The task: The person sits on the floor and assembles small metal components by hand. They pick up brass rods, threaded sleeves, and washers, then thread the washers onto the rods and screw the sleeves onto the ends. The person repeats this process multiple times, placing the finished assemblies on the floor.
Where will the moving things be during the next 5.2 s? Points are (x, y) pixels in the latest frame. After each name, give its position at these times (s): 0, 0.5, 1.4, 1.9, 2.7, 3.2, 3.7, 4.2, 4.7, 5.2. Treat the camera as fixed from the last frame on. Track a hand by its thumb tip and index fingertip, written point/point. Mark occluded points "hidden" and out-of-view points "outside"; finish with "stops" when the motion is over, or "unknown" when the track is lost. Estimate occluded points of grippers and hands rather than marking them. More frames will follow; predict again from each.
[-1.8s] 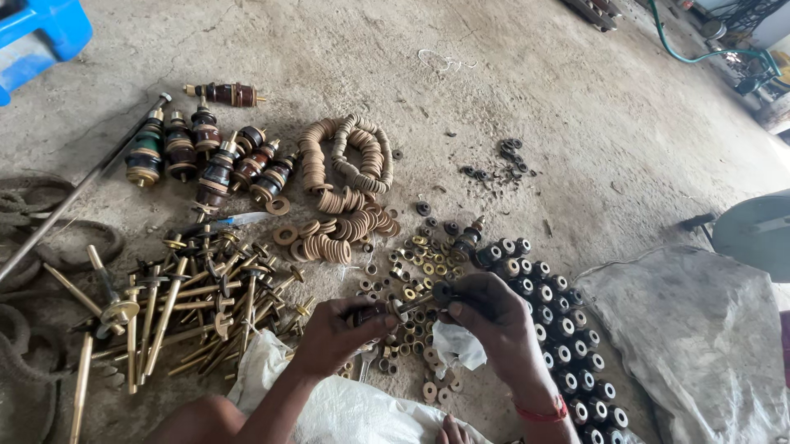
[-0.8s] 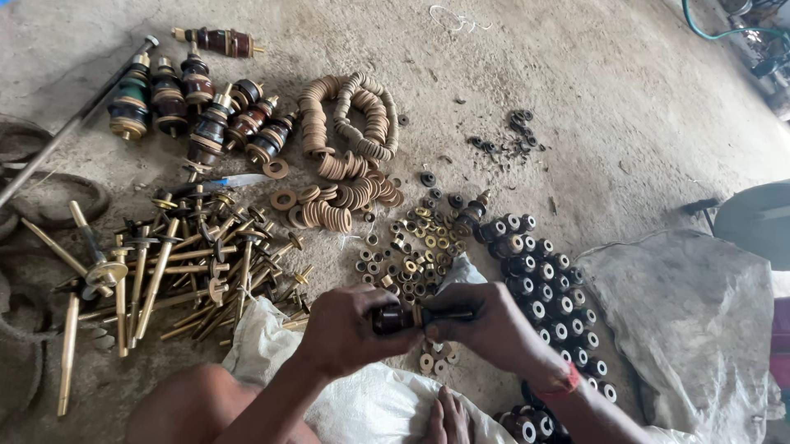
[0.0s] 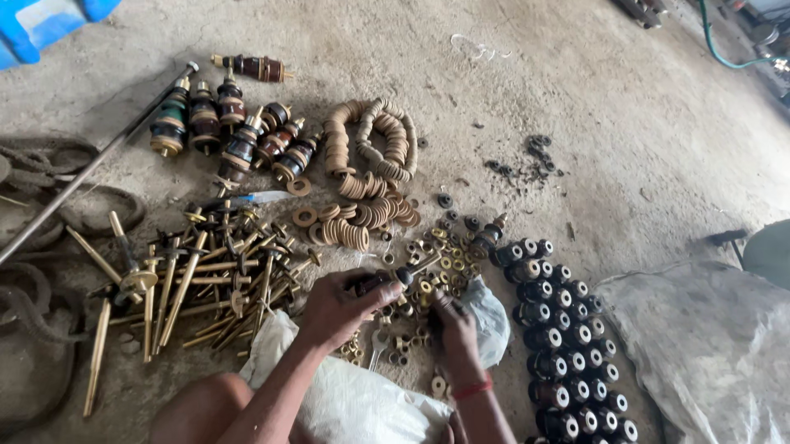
brown insulator assembly on brass rod: (373, 284) (376, 296) (372, 280) (372, 285) (375, 290) (379, 292) (380, 298) (378, 299) (382, 306) (389, 312)
black rubber sealing ring: (404, 275) (402, 290) (393, 269) (397, 275) (402, 281) (407, 285) (409, 291) (407, 294) (412, 304) (430, 294)
brass cap sleeve: (438, 295) (411, 285) (401, 262) (405, 267) (411, 275) (416, 280) (418, 287) (417, 290) (423, 302) (441, 290)
small brass nut: hidden hidden hidden (444, 257) (436, 259) (444, 266) (443, 274) (445, 281) (451, 293) (471, 281)
left hand: (392, 293)/(390, 290) (388, 307)/(393, 295) (383, 282)/(382, 284) (387, 288)/(385, 281) (393, 300)/(390, 301) (399, 304)/(394, 302) (401, 309)/(392, 303) (400, 313)/(391, 304) (402, 327)/(392, 311) (351, 276)/(364, 283)
right hand: (439, 296)/(432, 298) (426, 303)/(425, 269) (359, 353)/(368, 344) (455, 263)/(448, 253) (444, 267)/(443, 253) (445, 269)/(445, 262) (450, 266)/(452, 266) (450, 286)/(454, 272) (455, 299)/(452, 280) (474, 277)/(470, 274)

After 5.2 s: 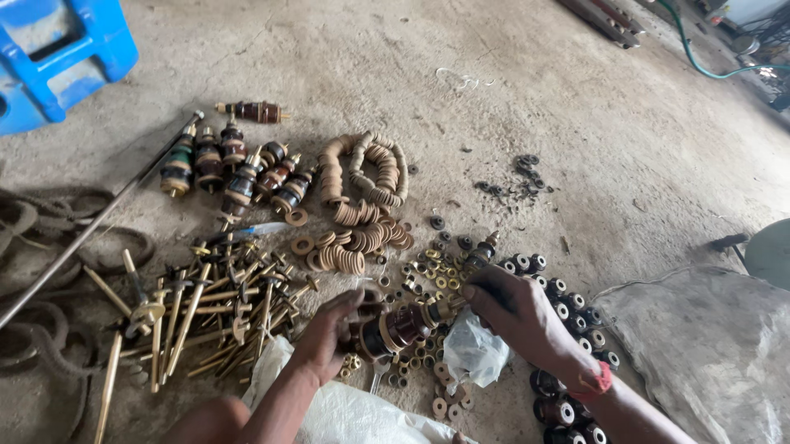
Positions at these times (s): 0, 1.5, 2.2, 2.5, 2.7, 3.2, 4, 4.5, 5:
brown insulator assembly on brass rod: (393, 329) (287, 357) (285, 353) (288, 349) (289, 355) (285, 351) (282, 346) (247, 225) (187, 136)
black rubber sealing ring: (433, 313) (335, 362) (340, 359) (336, 356) (339, 362) (336, 358) (331, 353) hidden hidden
brass cap sleeve: (443, 310) (347, 367) (350, 364) (348, 361) (351, 367) (347, 363) (344, 356) (280, 213) hidden
small brass nut: (467, 297) (383, 396) (379, 383) (379, 392) (380, 395) (379, 388) (368, 374) (297, 204) (219, 122)
left hand: (357, 296)/(371, 305) (216, 314)/(241, 314) (213, 312)/(240, 315) (215, 311)/(244, 308) (220, 311)/(250, 308) (219, 314)/(247, 310) (213, 316)/(237, 313) (196, 229)/(213, 219) (143, 151)/(166, 140)
right hand: (468, 293)/(466, 291) (386, 374)/(391, 372) (384, 360)/(373, 383) (374, 386)/(380, 373) (389, 371)/(378, 360) (403, 352)/(396, 335) (398, 358)/(387, 341) (381, 390)/(368, 377) (384, 376)/(377, 363)

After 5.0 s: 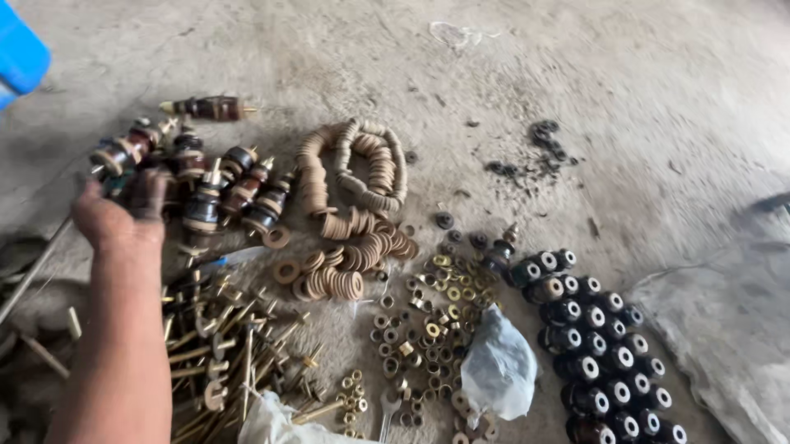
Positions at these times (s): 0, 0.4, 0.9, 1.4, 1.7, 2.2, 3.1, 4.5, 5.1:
brown insulator assembly on brass rod: (128, 148) (95, 68) stops
small brass nut: (169, 123) (128, 46) stops
brass threaded rod with flange: (318, 412) (319, 401) (405, 393) (297, 316) (312, 292) (326, 278) (375, 346) (397, 349) (426, 364)
tan cork washer: hidden hidden hidden hidden hidden (422, 238) (388, 310) (371, 407) hidden
wide brown ceramic insulator: hidden hidden hidden hidden hidden hidden hidden outside (536, 406)
left hand: (79, 170)/(106, 151) (263, 313)/(283, 312) (374, 383)/(383, 397) (278, 328)/(309, 348) (299, 311)/(322, 343) (311, 300)/(331, 336) (361, 327)/(371, 363) (393, 378)/(398, 383) (399, 375)/(402, 398)
right hand: (399, 433)/(389, 413) (336, 394)/(342, 383) (425, 359)/(424, 338) (420, 347)/(421, 337) (412, 270)/(417, 260) (412, 250)/(421, 236) (399, 326)/(396, 301) outside (544, 395)/(527, 370)

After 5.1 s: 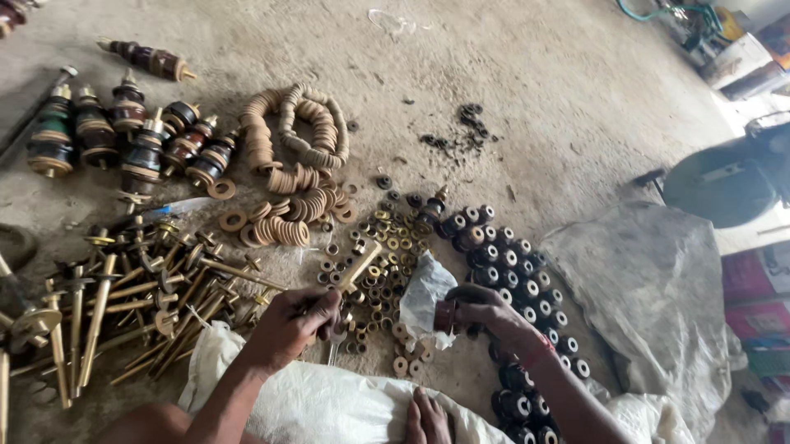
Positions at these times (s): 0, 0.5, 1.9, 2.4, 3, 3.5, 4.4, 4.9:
brass threaded rod with flange: (354, 271) (360, 303) (306, 233) (340, 256) (341, 285) (333, 243) (354, 265) (374, 301)
wide brown ceramic insulator: (452, 317) (403, 273) (279, 283) (296, 290) (299, 303) (304, 299) (316, 311) (313, 331)
large tan cork washer: hidden hidden (342, 194) (315, 278) (318, 306) (314, 308) (319, 322) hidden
dark brown ceramic insulator: hidden (432, 251) (347, 236) (392, 212) (390, 239) (312, 273) (335, 292) (330, 319)
small tan cork washer: hidden hidden hidden hidden hidden hidden (405, 341) (397, 290)
left hand: (333, 292)/(336, 315) (342, 319)/(336, 337) (278, 252)/(292, 280) (293, 273)/(317, 260) (308, 274)/(336, 276) (316, 292)/(327, 256) (325, 282)/(339, 292) (351, 324)/(352, 322)
right hand: (457, 306)/(445, 292) (410, 281)/(391, 249) (350, 217)/(346, 208) (370, 201)/(383, 164) (359, 235)/(369, 185) (322, 271)/(318, 260) (394, 347)/(397, 340) (397, 302)/(388, 272)

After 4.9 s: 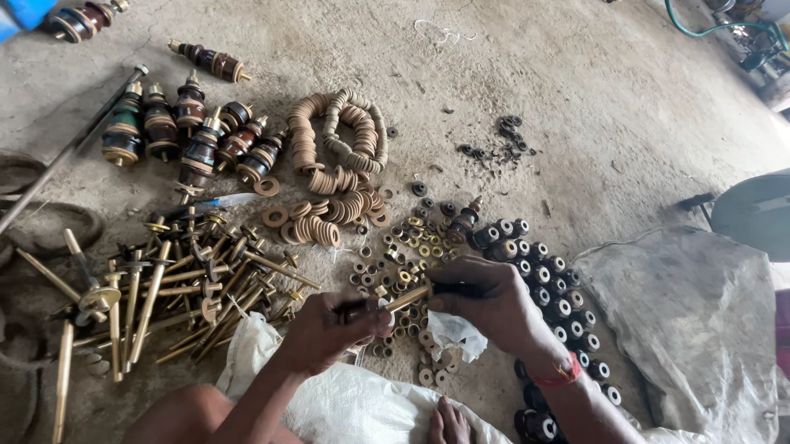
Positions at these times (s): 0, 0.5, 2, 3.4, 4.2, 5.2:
brass threaded rod with flange: (405, 298) (407, 343) (392, 258) (388, 249) (413, 278) (417, 302)
wide brown ceramic insulator: (343, 323) hidden (342, 302) hidden hidden hidden
dark brown ceramic insulator: (360, 313) (384, 340) (361, 281) (357, 274) (362, 298) (368, 316)
small tan cork washer: (431, 289) (410, 340) (379, 271) (376, 265) (392, 288) (392, 310)
black rubber sealing ring: hidden hidden (451, 328) (403, 241) (441, 265) (441, 297)
left hand: (381, 320)/(382, 318) (419, 359)/(388, 339) (369, 286)/(373, 282) (372, 280)/(372, 277) (387, 313)/(382, 291) (395, 344)/(377, 305)
right hand: (430, 301)/(422, 270) (417, 357)/(416, 343) (445, 332)/(455, 325) (412, 256)/(413, 238) (436, 280)/(431, 246) (441, 318)/(432, 291)

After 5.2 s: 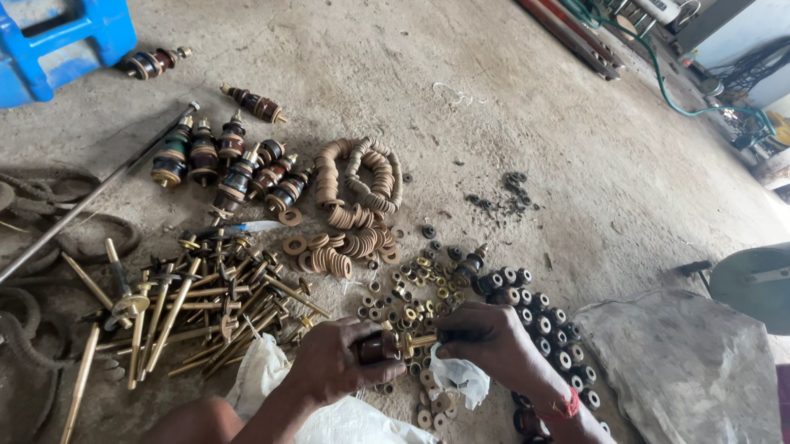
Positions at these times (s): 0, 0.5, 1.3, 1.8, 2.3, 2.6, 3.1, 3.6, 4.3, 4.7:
brass threaded rod with flange: (421, 340) (424, 354) hidden hidden hidden hidden hidden (406, 321) (407, 299) (379, 258)
wide brown ceramic insulator: hidden hidden hidden hidden hidden hidden hidden hidden (359, 346) (343, 336)
large tan cork washer: hidden hidden hidden hidden hidden hidden hidden hidden (364, 352) (347, 327)
dark brown ceramic insulator: (374, 349) (379, 356) hidden hidden hidden hidden hidden (353, 349) (378, 321) (357, 298)
small tan cork washer: (397, 345) (402, 354) hidden hidden hidden hidden hidden (377, 340) (368, 306) (363, 286)
black rubber sealing ring: (444, 337) (445, 350) hidden hidden hidden hidden hidden (387, 335) (393, 310) (367, 278)
brass cap sleeve: hidden hidden hidden hidden hidden hidden hidden (412, 342) (405, 302) (372, 268)
left hand: (398, 378)/(383, 340) (400, 384)/(389, 347) (374, 424)/(362, 414) (367, 421)/(359, 412) (346, 428)/(337, 416) (384, 424)/(379, 415) (395, 417)/(391, 413) (382, 362)/(370, 359) (383, 329)/(380, 329) (357, 303)/(361, 303)
right hand: (443, 357)/(437, 330) (432, 361)/(431, 345) outside outside outside outside/(442, 429) outside (398, 355)/(406, 338) (420, 289)/(425, 266) (351, 354)/(352, 359)

